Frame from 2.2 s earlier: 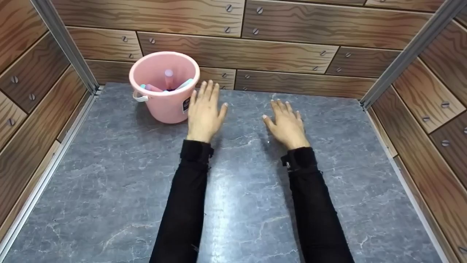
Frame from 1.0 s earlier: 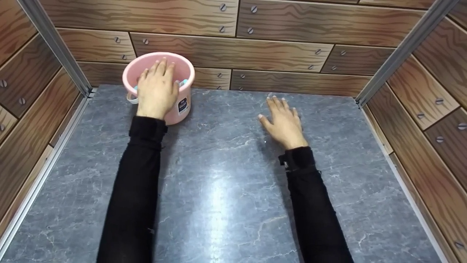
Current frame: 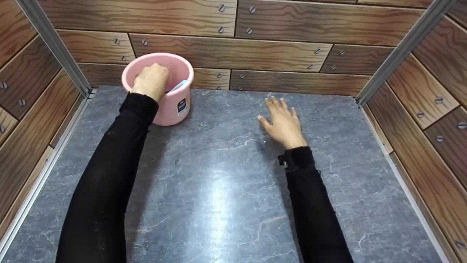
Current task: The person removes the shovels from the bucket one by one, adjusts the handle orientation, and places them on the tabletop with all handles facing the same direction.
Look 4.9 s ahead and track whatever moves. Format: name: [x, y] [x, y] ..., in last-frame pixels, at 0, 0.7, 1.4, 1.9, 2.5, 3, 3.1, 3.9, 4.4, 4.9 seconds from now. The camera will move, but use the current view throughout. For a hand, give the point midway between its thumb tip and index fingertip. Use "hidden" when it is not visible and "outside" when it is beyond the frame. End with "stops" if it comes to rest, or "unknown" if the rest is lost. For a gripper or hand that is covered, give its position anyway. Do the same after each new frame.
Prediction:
purple toy shovel with pink handle: hidden [168, 77] [170, 62] [179, 54] [195, 61] [206, 70] [207, 72] [218, 85] [227, 93] [236, 100]
left hand: [171, 84] [171, 75] [173, 66] [181, 65] [200, 75] [210, 83] [211, 85] [222, 98] [229, 107] [238, 114]

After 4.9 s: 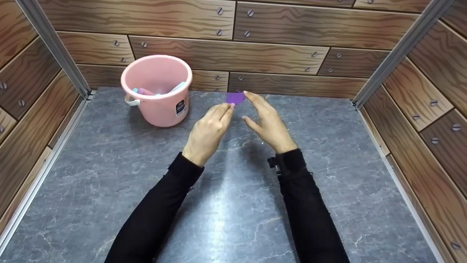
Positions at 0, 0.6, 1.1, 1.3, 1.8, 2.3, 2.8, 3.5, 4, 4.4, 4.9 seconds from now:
purple toy shovel with pink handle: [233, 102] [242, 109] [249, 103] [252, 100] [260, 101] [275, 98] [285, 101] [298, 109] [303, 112] [310, 112] [312, 114]
left hand: [236, 115] [244, 123] [248, 121] [251, 122] [253, 121] [244, 122] [239, 124] stops
right hand: [251, 109] [244, 118] [250, 116] [254, 115] [265, 110] [282, 105] [292, 108] [306, 115] [311, 117] [317, 115] [322, 113]

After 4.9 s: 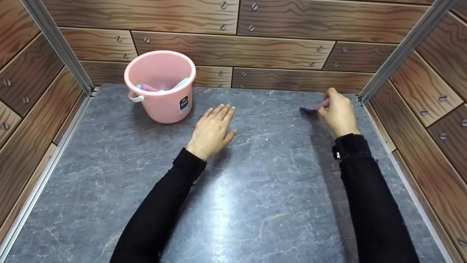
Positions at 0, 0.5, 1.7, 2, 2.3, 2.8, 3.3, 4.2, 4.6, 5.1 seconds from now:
right hand: [327, 109] [324, 114] [318, 126] [320, 130] [321, 129] [312, 114] [301, 107] [278, 115] [272, 118] [268, 121]

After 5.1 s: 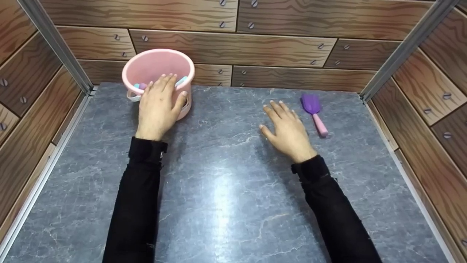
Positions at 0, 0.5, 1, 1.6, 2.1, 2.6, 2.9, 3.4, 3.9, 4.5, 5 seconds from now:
purple toy shovel with pink handle: [144, 86] hidden hidden hidden hidden hidden hidden [165, 84] [167, 80] [167, 78] [165, 73]
left hand: [189, 89] [183, 87] [180, 89] [174, 92] [166, 95] [171, 97] [172, 94] [175, 90] [174, 76] [171, 64] [167, 57]
right hand: [268, 120] [263, 125] [259, 128] [255, 131] [255, 131] unknown

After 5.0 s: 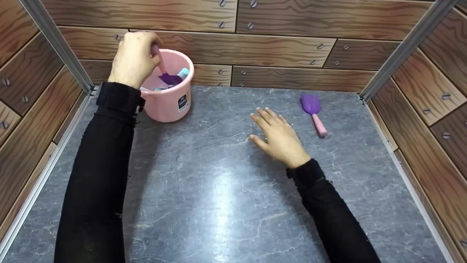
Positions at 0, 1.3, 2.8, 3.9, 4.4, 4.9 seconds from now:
purple toy shovel with pink handle: [164, 72] [171, 53] [201, 57] [227, 80] [236, 89] [244, 96]
left hand: [167, 57] [177, 44] [209, 67] [233, 94] [242, 104] [249, 111]
right hand: [257, 130] [261, 126] [262, 117] [266, 116] stops

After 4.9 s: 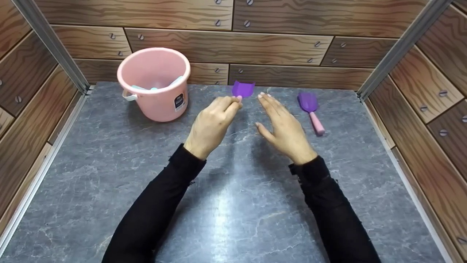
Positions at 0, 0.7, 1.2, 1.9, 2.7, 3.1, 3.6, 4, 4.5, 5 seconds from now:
purple toy shovel with pink handle: [241, 95] [251, 104] [257, 110] [260, 111] [280, 106] [289, 107] [292, 110] [293, 111] [294, 112] [292, 116]
left hand: [245, 110] [254, 119] [260, 127] [264, 125] [248, 117] [242, 116] [241, 118] [241, 119] [239, 120] [238, 122]
right hand: [264, 114] [263, 116] [260, 122] [264, 121] [286, 112] [294, 113] [298, 116] [298, 115] [299, 117] [296, 124]

